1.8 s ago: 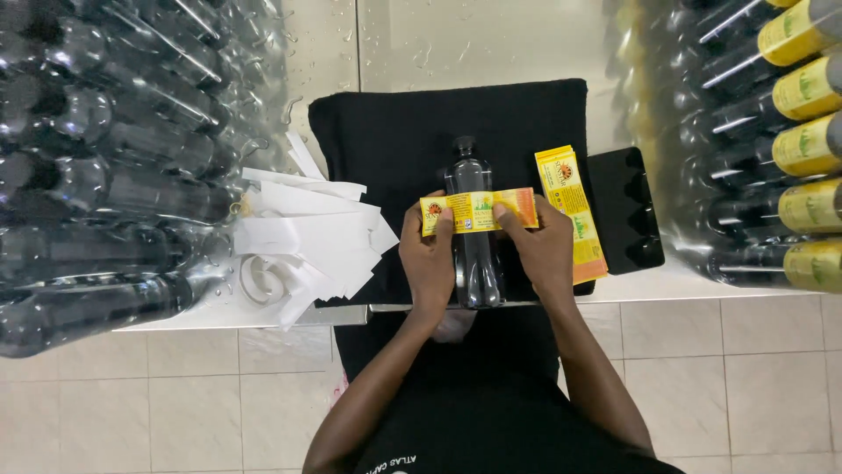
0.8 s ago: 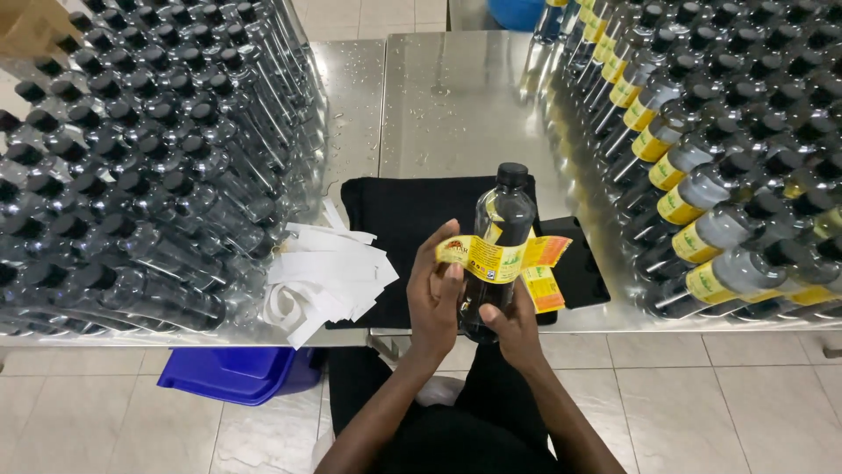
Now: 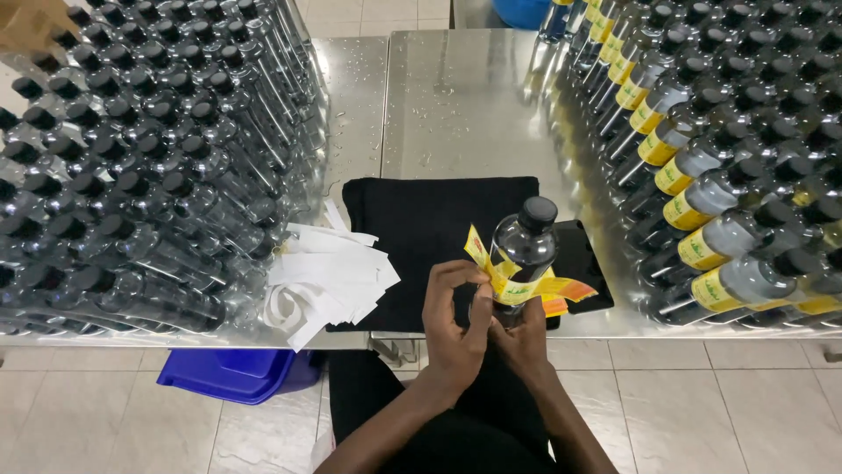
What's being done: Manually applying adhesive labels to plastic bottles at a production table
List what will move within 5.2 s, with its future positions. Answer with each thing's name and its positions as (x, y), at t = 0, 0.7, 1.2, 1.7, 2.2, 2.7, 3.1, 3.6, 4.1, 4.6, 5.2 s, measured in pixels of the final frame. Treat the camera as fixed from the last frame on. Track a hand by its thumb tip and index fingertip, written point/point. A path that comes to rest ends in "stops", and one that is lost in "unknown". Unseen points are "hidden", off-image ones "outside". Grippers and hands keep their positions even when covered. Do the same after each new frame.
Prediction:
clear plastic bottle with black cap: (521, 261) (491, 279) (478, 289) (465, 287) (472, 287) (473, 282) (470, 285) (467, 285) (465, 286) (469, 286) (472, 290)
yellow adhesive label: (516, 286) (494, 309) (487, 317) (477, 310) (485, 296) (481, 292) (478, 302) (476, 300) (473, 298) (472, 295) (480, 295)
left hand: (485, 290)/(483, 278) (464, 297)/(475, 268) (453, 313)/(479, 275) (449, 300)/(456, 247) (513, 306)/(462, 230) (513, 301)/(478, 242) (497, 284)/(479, 252) (495, 286)/(478, 246) (488, 281)/(479, 250) (516, 301)/(478, 253) (526, 304)/(482, 257)
right hand: (483, 314)/(509, 283) (470, 322)/(500, 280) (458, 332)/(491, 287) (457, 339)/(478, 299) (472, 348)/(473, 317) (468, 343)/(485, 325) (461, 341)/(494, 300) (464, 339)/(502, 298) (465, 338)/(506, 297) (472, 334)/(510, 295) (482, 335)/(516, 300)

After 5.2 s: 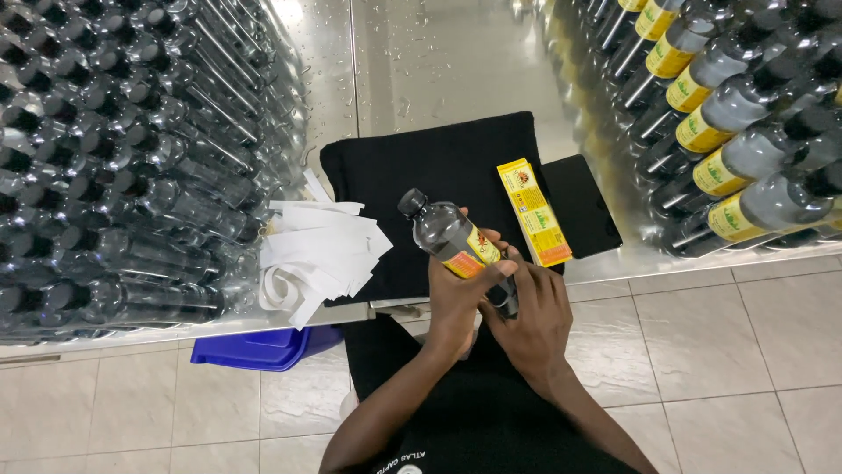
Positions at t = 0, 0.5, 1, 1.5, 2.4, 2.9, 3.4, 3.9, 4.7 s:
clear plastic bottle with black cap: (460, 252) (466, 249) (449, 232) (469, 218) hidden hidden hidden hidden hidden
yellow adhesive label: (470, 255) (478, 257) (456, 246) (455, 227) hidden hidden hidden hidden hidden
left hand: (516, 264)/(467, 215) (523, 277)/(473, 228) (492, 270)/(453, 231) (487, 242)/(445, 193) (445, 246)/(436, 234) (443, 249)/(434, 241) (429, 239)/(423, 226) (361, 347)/(361, 338) (345, 329)/(304, 319)
right hand: (479, 294)/(511, 255) (483, 290)/(518, 255) (498, 281)/(528, 217) (478, 204)/(483, 169) unknown

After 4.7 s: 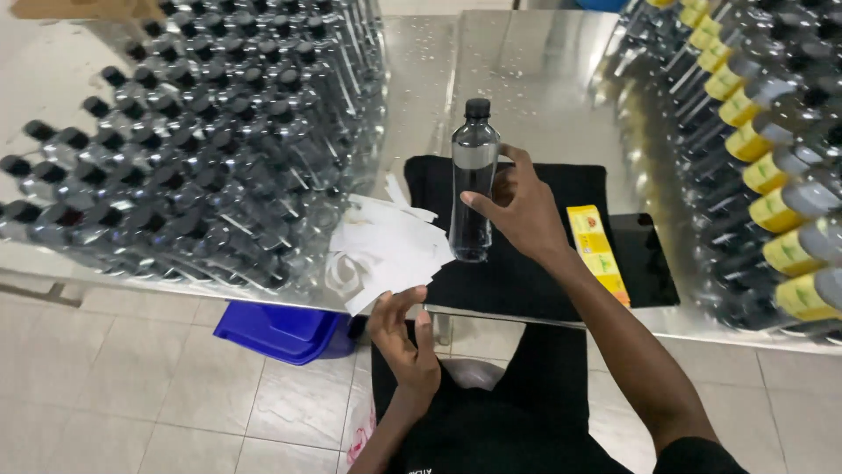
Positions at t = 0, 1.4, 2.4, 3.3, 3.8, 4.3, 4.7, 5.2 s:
clear plastic bottle with black cap: (472, 182) (519, 239) stops
yellow adhesive label: hidden (593, 245) (574, 288) (577, 312) (564, 292) (565, 293) (539, 288) (549, 364)
white label backing paper: hidden hidden (576, 285) (580, 308) (564, 287) (568, 288) (542, 283) (552, 361)
thin white backing strip: hidden hidden hidden hidden (602, 296) (568, 342) (545, 337) (530, 392)
left hand: (420, 316)/(390, 296) (498, 264)/(489, 245) (545, 264)/(539, 247) (573, 287)/(577, 280) (545, 269)/(549, 264) (564, 280)/(551, 249) (537, 272)/(524, 246) (566, 338)/(566, 316)
right hand: (464, 196)/(497, 150) (569, 256)/(581, 241) (597, 297)/(605, 285) (576, 299)/(586, 280) (632, 299)/(620, 299) (676, 295)/(628, 301) (606, 358)/(585, 338) (532, 358)/(574, 342)

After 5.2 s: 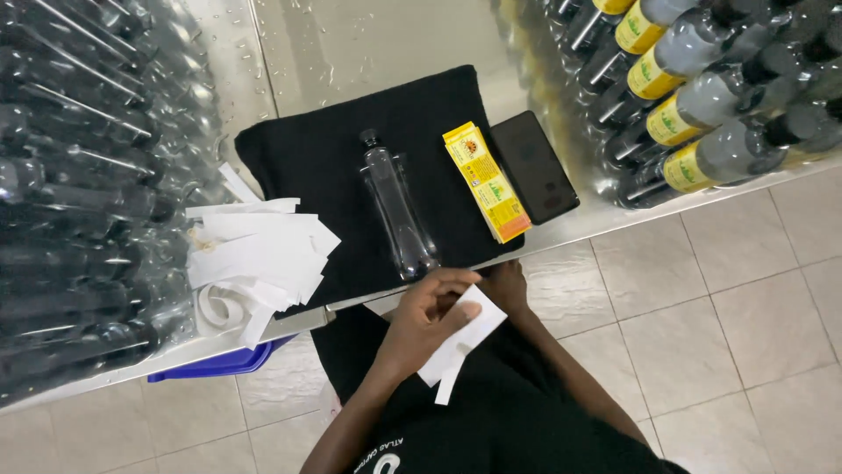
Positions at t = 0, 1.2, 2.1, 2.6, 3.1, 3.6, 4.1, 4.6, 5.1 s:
yellow adhesive label: (463, 334) (468, 280) (481, 315) (491, 302) (492, 333) (440, 308) (514, 255) (447, 239) (514, 235)
white label backing paper: (463, 334) hidden (481, 311) (492, 294) (496, 324) (440, 295) (239, 230) (253, 222) (253, 222)
thin white backing strip: (449, 378) hidden (470, 367) (480, 349) hidden hidden hidden (350, 241) (363, 238)
left hand: (470, 306)/(467, 274) (465, 292)/(473, 281) (476, 310)/(486, 292) (432, 343)/(441, 298) (486, 380)/(482, 324) (399, 293)/(416, 286) (162, 252)/(176, 237) (315, 245)/(306, 234) (376, 257)/(376, 214)
right hand: (470, 279)/(504, 247) (480, 260)/(496, 238) (503, 311)/(496, 300) (530, 306)/(527, 307) (489, 344)/(493, 333) (461, 320)/(462, 305) (547, 262)/(545, 243) (487, 235)/(482, 231) (543, 244)/(537, 242)

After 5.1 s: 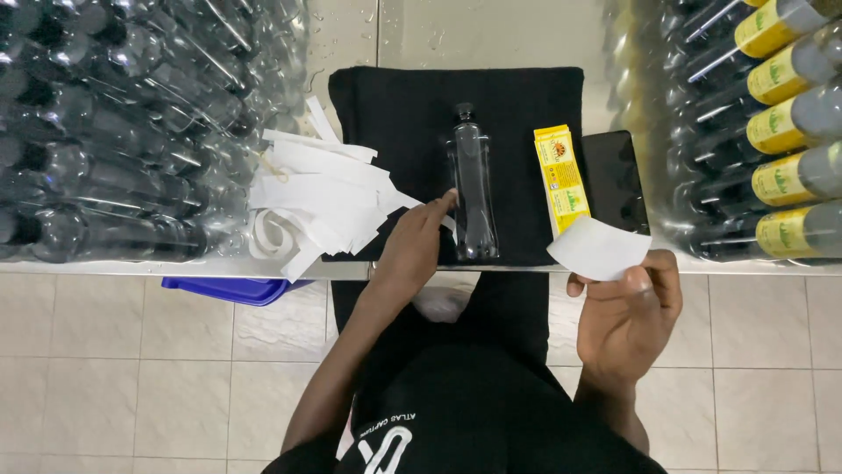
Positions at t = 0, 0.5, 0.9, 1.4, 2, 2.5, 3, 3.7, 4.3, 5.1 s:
yellow adhesive label: (599, 249) (594, 265) (549, 272) (537, 271) (490, 224) (478, 197) (480, 171) (481, 171) stops
thin white backing strip: (428, 211) (337, 184) hidden hidden hidden hidden hidden hidden hidden hidden
left hand: (434, 233)/(450, 191) (338, 183)/(323, 166) (297, 195)/(250, 179) (517, 309)/(510, 272) (446, 227)/(437, 214) (440, 194)/(427, 195) (445, 167)/(436, 171) (447, 169)/(434, 177) (446, 167)/(433, 176) (458, 167)/(449, 176)
right hand: (642, 265)/(631, 261) (639, 289)/(637, 271) (599, 291)/(595, 275) (547, 300)/(549, 284) (515, 266)/(505, 240) (507, 197)/(514, 194) (506, 169)/(515, 158) (508, 168)/(519, 160) (509, 168)/(519, 160) (497, 169)/(504, 169)

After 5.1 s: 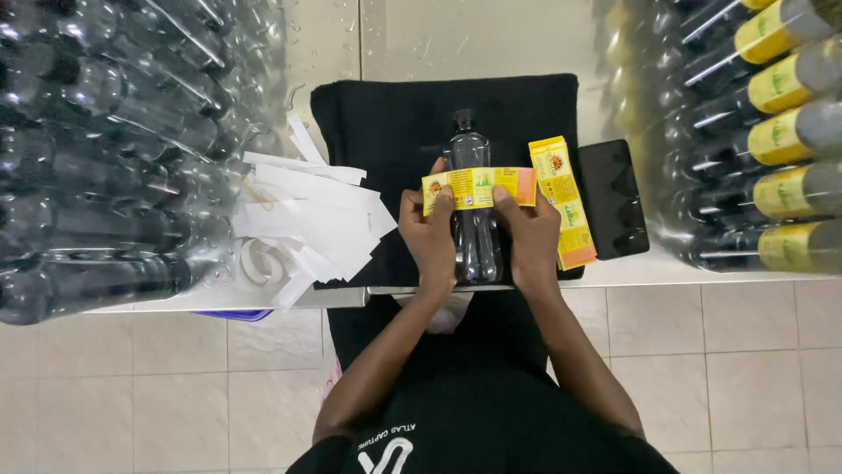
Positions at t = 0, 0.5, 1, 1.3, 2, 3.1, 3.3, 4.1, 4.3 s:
clear plastic bottle with black cap: (472, 199) (517, 231) (557, 220) (539, 242) (473, 272) (484, 256) (477, 260) (479, 251) (478, 252)
yellow adhesive label: (478, 188) (517, 245) (553, 268) (537, 284) (497, 310) (495, 279) (491, 284) (489, 273) (489, 271)
left hand: (454, 194)/(444, 202) (488, 250)/(444, 211) (526, 299)/(528, 281) (497, 297)/(505, 263) (446, 350)/(466, 220) (538, 311)/(488, 224) (526, 293)/(488, 221) (534, 303)/(495, 227) (536, 290)/(500, 224)
right hand: (494, 192)/(501, 190) (488, 294)/(496, 243) (498, 278)/(537, 237) (479, 275)/(528, 241) (476, 300)/(499, 272) (485, 319)/(503, 280) (476, 321)/(506, 270) (482, 307)/(524, 260) (480, 301)/(529, 260)

